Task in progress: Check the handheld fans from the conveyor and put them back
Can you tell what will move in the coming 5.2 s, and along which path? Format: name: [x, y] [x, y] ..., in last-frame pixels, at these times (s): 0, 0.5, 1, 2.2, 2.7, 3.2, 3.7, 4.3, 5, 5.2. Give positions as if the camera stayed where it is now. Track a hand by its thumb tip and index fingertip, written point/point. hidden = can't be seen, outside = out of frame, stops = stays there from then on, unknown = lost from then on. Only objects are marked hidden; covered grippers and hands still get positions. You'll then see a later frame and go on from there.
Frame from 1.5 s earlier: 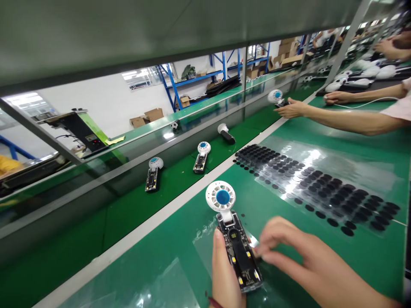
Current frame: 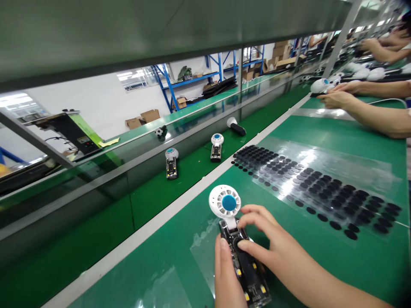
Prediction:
handheld fan with white head and open black handle: [236, 242] [239, 242] hidden [197, 151] stops
handheld fan with white head and open black handle: hidden hidden hidden [216, 245] [237, 266] [239, 261] [240, 263] [239, 261] [196, 204] [174, 184]
right hand: [244, 240]/[238, 233] [247, 249]/[233, 216] [246, 189]/[236, 178] outside unknown

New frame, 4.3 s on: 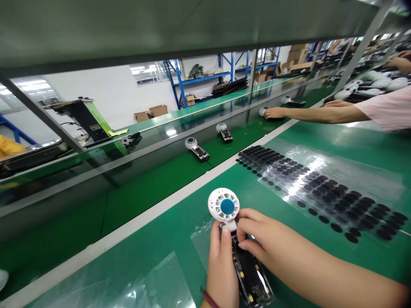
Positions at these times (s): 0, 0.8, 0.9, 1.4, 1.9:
handheld fan with white head and open black handle: [238, 246] [199, 193] [179, 174] [176, 161] [182, 158]
left hand: [226, 225]/[225, 215] [196, 185]/[186, 183] [179, 167]/[174, 167] [172, 168]/[171, 168] unknown
right hand: [248, 241]/[241, 249] [246, 177]/[244, 176] [245, 148]/[244, 146] [221, 197]/[213, 191] [217, 203]/[210, 195]

